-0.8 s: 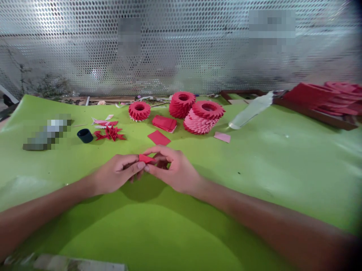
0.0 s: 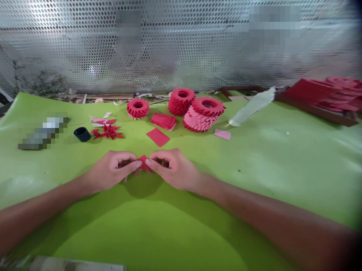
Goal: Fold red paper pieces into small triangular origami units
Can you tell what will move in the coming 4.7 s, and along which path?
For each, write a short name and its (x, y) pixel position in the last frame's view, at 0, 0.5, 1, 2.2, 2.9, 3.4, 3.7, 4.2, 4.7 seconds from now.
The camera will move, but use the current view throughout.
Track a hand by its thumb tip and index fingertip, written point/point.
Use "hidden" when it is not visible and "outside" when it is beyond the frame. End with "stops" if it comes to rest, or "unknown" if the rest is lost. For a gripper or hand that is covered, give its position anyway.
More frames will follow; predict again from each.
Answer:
small folded red paper: (144, 163) (144, 166) (144, 168) (143, 172) (144, 163) (140, 163) (140, 165) (139, 162) (146, 167)
left hand: (142, 163)/(137, 174) (143, 167)/(136, 178) (143, 169)/(137, 178) (142, 175)/(148, 165) (139, 167)/(139, 164) (137, 163)/(137, 169) (139, 165)/(139, 172) (140, 164)/(139, 173) (142, 169)/(145, 172)
right hand: (145, 162)/(150, 172) (141, 166)/(152, 175) (144, 168)/(153, 178) (140, 169)/(146, 178) (146, 162)/(148, 174) (147, 155)/(145, 171) (144, 163)/(146, 172) (145, 161)/(146, 171) (145, 158)/(147, 167)

